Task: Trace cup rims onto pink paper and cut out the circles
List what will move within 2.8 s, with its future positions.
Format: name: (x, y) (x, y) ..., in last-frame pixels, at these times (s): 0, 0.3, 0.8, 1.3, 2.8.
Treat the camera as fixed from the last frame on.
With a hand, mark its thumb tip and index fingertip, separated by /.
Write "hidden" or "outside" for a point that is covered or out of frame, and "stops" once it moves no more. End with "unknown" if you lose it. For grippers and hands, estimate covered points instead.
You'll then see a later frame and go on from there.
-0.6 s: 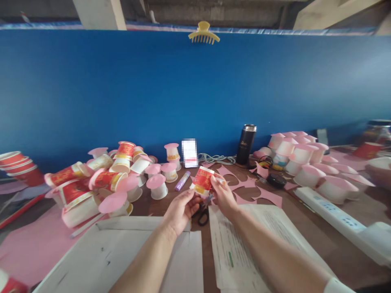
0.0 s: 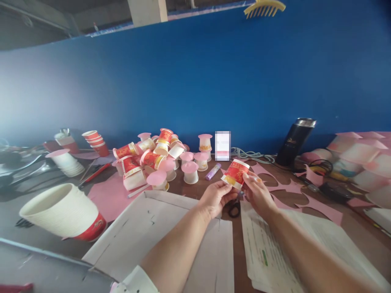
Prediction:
red paper cup: (236, 174) (236, 174) (237, 173) (232, 171) (225, 175)
left hand: (234, 183)/(235, 185) (232, 183)/(235, 186) (234, 184)/(236, 185) (229, 182)/(230, 180) (226, 188)/(232, 190)
right hand: (245, 173)/(240, 169) (242, 176)/(243, 170) (242, 176)/(243, 170) (241, 177)/(241, 169) (234, 183)/(236, 179)

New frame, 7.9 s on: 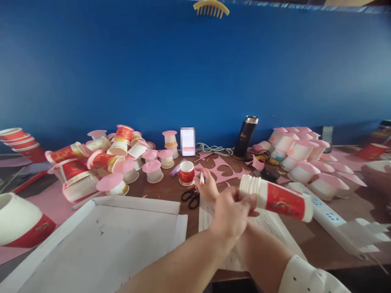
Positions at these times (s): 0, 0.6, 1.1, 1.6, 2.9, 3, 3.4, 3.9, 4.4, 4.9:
red paper cup: (187, 173) (187, 173) (187, 173) (187, 173) (195, 166) (197, 164) (193, 165) (182, 159) (182, 163) (184, 163)
white pen: (202, 177) (204, 176) (206, 176) (203, 176) hidden hidden hidden (210, 174) (204, 184) (203, 180)
stack of red paper cups: (276, 199) (268, 179) stops
left hand: (259, 191)/(250, 199) (238, 187)/(240, 177) (179, 169)/(174, 162) (192, 182)/(186, 167) (177, 167)/(178, 164) (176, 167)/(181, 168) (191, 177)/(194, 175) (185, 173)/(185, 170) (184, 173)/(184, 175) (187, 174)/(185, 175)

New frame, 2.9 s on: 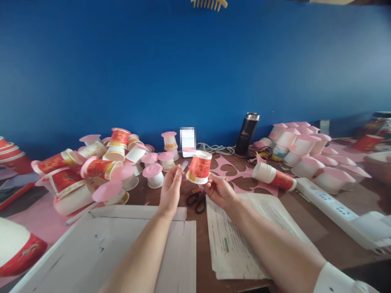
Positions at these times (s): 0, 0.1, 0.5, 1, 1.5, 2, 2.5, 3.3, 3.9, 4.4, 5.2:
red paper cup: (199, 168) (201, 166) (197, 167) (186, 162) (186, 166) stops
white pen: hidden hidden hidden (216, 176) (211, 188) (210, 183) (208, 184) (208, 183) (210, 180) stops
left hand: (181, 171)/(181, 167) (179, 170)/(185, 171) (197, 181)/(199, 178) (190, 176)/(190, 173) (189, 176)/(188, 178) (193, 178)/(190, 179) (192, 178)/(191, 180) (193, 178)/(193, 180) (189, 177)/(189, 179) (184, 177)/(186, 176) (182, 178)/(184, 175)
right hand: (206, 175)/(209, 174) (206, 174)/(210, 173) (206, 175)/(208, 172) (210, 168)/(206, 166) (202, 183)/(200, 177) (201, 183)/(196, 176) (199, 183)/(194, 178) (199, 183)/(194, 177) (200, 181)/(197, 176) stops

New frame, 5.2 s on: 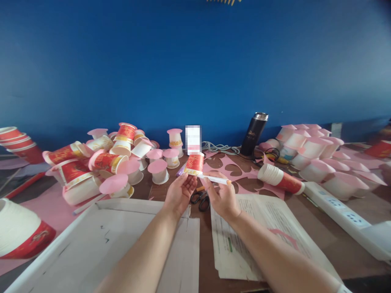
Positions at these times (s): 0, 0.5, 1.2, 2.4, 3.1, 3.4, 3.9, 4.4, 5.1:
white pen: (217, 180) (221, 177) (225, 172) (217, 180) (215, 182) (215, 183) (222, 177) (220, 179) (217, 181)
left hand: (188, 175)/(189, 172) (189, 174)/(190, 174) (193, 174)/(193, 173) (194, 174)/(194, 175) (194, 174)/(195, 174) (194, 174)/(194, 175) (188, 173)/(190, 171) (198, 176)/(200, 175) (199, 176)/(199, 177)
right hand: (207, 178)/(204, 175) (210, 172)/(211, 174) (216, 170)/(214, 166) (207, 179)/(203, 174) (205, 180)/(201, 175) (205, 180)/(200, 175) (215, 169)/(214, 170) unknown

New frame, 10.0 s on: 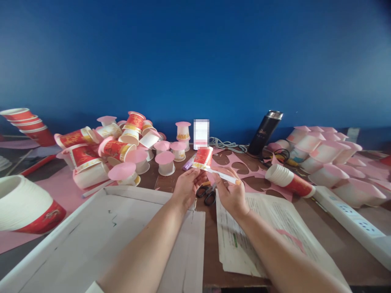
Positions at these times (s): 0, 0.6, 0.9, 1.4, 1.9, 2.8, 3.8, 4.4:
right hand: (216, 174)/(210, 168) (215, 174)/(209, 170) (213, 176)/(208, 171) (218, 169)/(218, 169) (217, 171)/(219, 170) (214, 176)/(209, 170) stops

